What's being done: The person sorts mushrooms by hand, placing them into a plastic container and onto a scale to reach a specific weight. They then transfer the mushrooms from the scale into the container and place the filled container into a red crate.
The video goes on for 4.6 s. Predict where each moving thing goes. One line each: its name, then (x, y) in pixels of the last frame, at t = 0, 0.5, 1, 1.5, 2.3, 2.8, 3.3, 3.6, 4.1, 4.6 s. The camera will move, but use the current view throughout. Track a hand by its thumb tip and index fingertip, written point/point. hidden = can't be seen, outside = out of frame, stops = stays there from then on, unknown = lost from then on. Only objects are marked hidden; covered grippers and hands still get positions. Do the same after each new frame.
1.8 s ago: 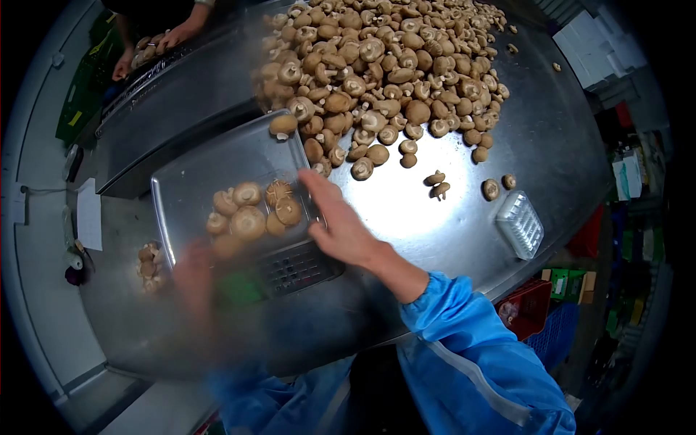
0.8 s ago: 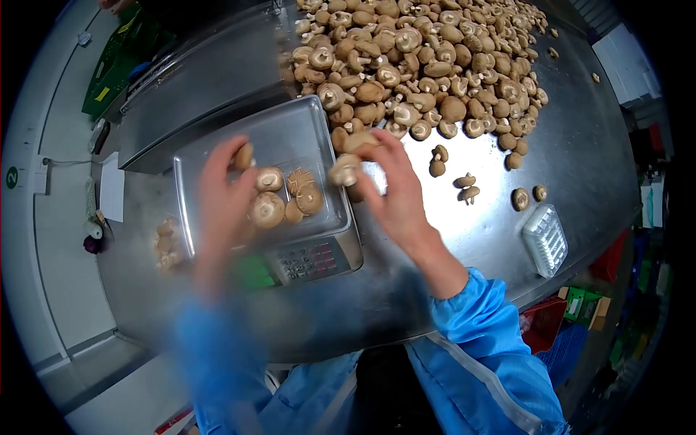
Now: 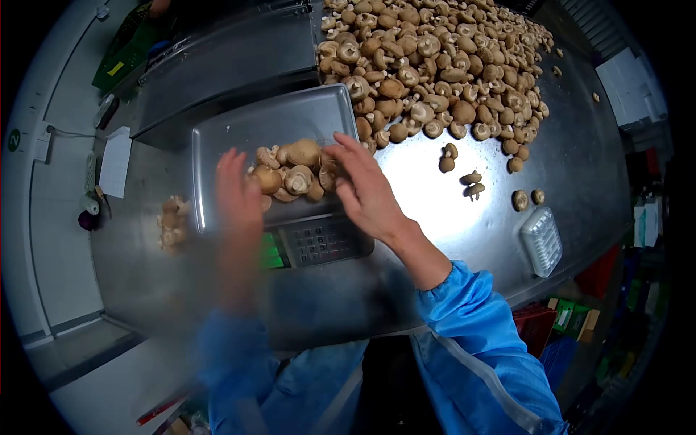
small brown mushroom: (447, 164) (447, 164) (447, 164) (434, 177) (444, 204) stops
left hand: (250, 177)/(242, 152) (281, 193)/(263, 147) (281, 192)/(263, 151) (262, 235)/(245, 201) (292, 258)/(284, 231) (417, 286)/(426, 270) (468, 302)/(476, 290) (474, 310)/(483, 297) (477, 323)/(486, 311) (467, 327)/(475, 315)
right hand: (343, 182)/(331, 150) (330, 178)/(334, 139) (368, 176)/(378, 140) (420, 185)/(436, 162) (439, 217)/(443, 222) (540, 260)/(561, 236) (534, 262)/(557, 231) stops

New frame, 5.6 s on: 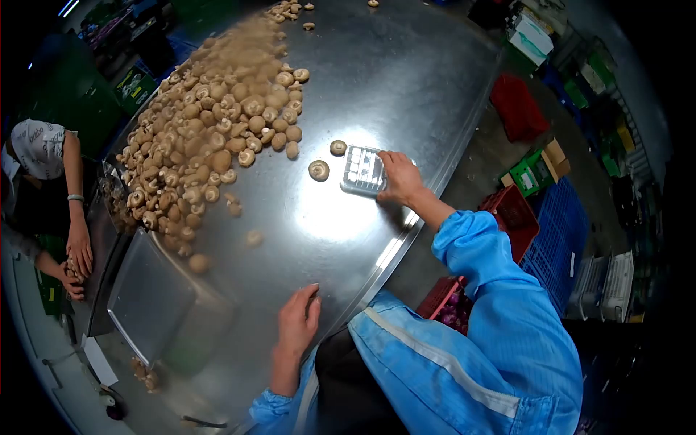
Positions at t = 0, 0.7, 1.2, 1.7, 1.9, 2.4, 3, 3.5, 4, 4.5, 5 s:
clear plastic tray: hidden (321, 289) (288, 265) (226, 204) (214, 179) (217, 188) (171, 255) (158, 307) stops
left hand: (317, 299)/(316, 287) (284, 287)/(278, 276) (266, 290)/(269, 287) (207, 221)/(207, 219) (195, 196)/(194, 192) (201, 213)/(205, 206) (165, 291)/(164, 287) (159, 336)/(157, 334) (123, 346)/(117, 335) (153, 318)/(130, 301) (152, 319)/(129, 302)
right hand: (382, 194)/(380, 155) (325, 270)/(322, 271) (305, 250)/(301, 239) (237, 177)/(236, 175) (229, 163)/(229, 161) (238, 165)/(235, 167) (189, 233)/(187, 225) (172, 296)/(164, 279) (165, 306)/(151, 281) (137, 298)/(131, 277) (150, 272)/(143, 253)

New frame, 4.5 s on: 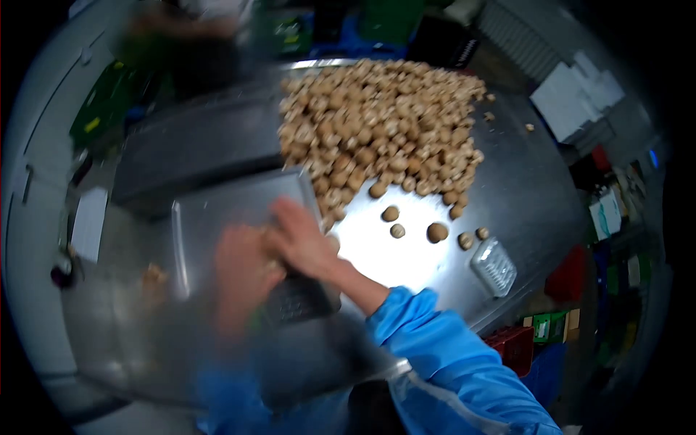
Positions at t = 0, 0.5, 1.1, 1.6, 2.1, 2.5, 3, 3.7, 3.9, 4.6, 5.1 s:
small pale mushroom: (398, 231) (398, 231) (286, 238) (301, 242) hidden hidden hidden hidden hidden hidden hidden
left hand: (280, 270)/(258, 231) (273, 269)/(255, 231) (278, 275)/(248, 236) (276, 301)/(247, 270) (350, 358)/(342, 342) (340, 378)/(333, 363) (342, 386)/(334, 369) (345, 385)/(334, 368) (344, 381)/(333, 364) (334, 375)/(327, 360) (349, 376)/(342, 361)
right hand: (271, 235)/(276, 207) (314, 223)/(318, 200) (292, 248)/(295, 223) (300, 270)/(299, 265) (401, 304)/(395, 300) (634, 340)/(651, 318) (599, 375)/(609, 363) (589, 358)/(595, 345) (589, 353)/(594, 340) (594, 370)/(602, 357) (577, 322)/(580, 300)

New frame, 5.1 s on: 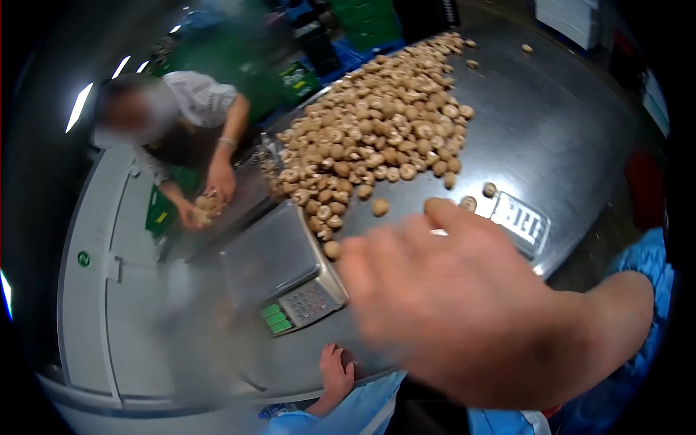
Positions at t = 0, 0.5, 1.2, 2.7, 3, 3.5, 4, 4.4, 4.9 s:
clear plastic tray: (520, 224) (520, 224) (520, 224) (520, 224) (520, 224) (520, 224) (520, 224) (509, 219) (511, 212)
right hand: (389, 287)/(378, 249) (413, 342)/(392, 314) (437, 371)/(404, 350) (452, 385)/(408, 378) (487, 373)/(433, 363) (489, 330)/(478, 319) (515, 249)/(522, 202) (517, 247)/(521, 198) (520, 240)/(526, 195)

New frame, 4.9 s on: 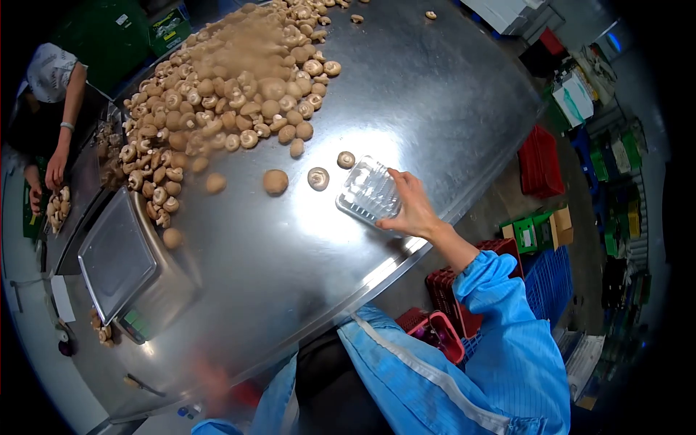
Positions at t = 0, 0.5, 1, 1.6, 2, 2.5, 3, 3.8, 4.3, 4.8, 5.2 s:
pile of brown mushrooms: (228, 92) (228, 92) (228, 92) (228, 92) (228, 92) (228, 92) (249, 125) (195, 137) (222, 92) (222, 82) (222, 98)
clear plastic tray: (372, 189) (305, 334) (314, 186) (360, 9) (360, 13) (324, 14) (287, 50) (249, 129) (244, 106) (240, 87) (238, 75)
left hand: (220, 364)/(207, 350) (266, 332)/(250, 297) (261, 192)/(268, 196) (255, 17)/(256, 24) (193, 41)/(185, 49) (227, 26)/(224, 29) (229, 58)/(232, 62) (190, 171)/(192, 166) (187, 43)/(176, 40) (209, 53)/(205, 52) (227, 118)/(221, 110)
right hand: (381, 224)/(392, 172) (341, 350)/(304, 317) (356, 177)/(339, 172) (380, 16)/(373, 12) (369, 16)/(371, 15) (324, 19)/(326, 17) (296, 60)/(294, 56) (275, 132)/(256, 119) outside (264, 10)/(264, 10) (262, 74)/(244, 64)

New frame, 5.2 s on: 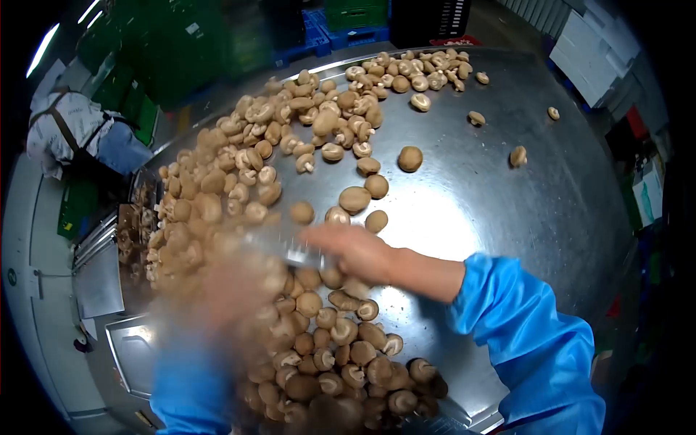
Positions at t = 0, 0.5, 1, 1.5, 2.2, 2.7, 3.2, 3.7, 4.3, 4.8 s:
pile of brown mushrooms: (266, 261) (286, 243) (321, 227) (286, 278) (274, 365) (283, 350) stops
clear plastic tray: (288, 248) (437, 108) (370, 155) (299, 209) (210, 335) outside outside (433, 428) stops
brown mushroom: hidden hidden hidden hidden hidden hidden (455, 425) (459, 423) (405, 394) hidden
left hand: (271, 300)/(267, 271) (216, 257)/(205, 231) (284, 112)/(282, 98) (260, 225)/(262, 202) (183, 334)/(176, 313) (212, 434)/(196, 422) outside/(194, 427) outside outside outside
right hand: (327, 254)/(298, 235) (450, 131)/(451, 112) (370, 105)/(365, 96) (330, 232)/(319, 209) (257, 357)/(222, 347) outside outside (466, 432)/(467, 419) (389, 412)/(409, 375) outside

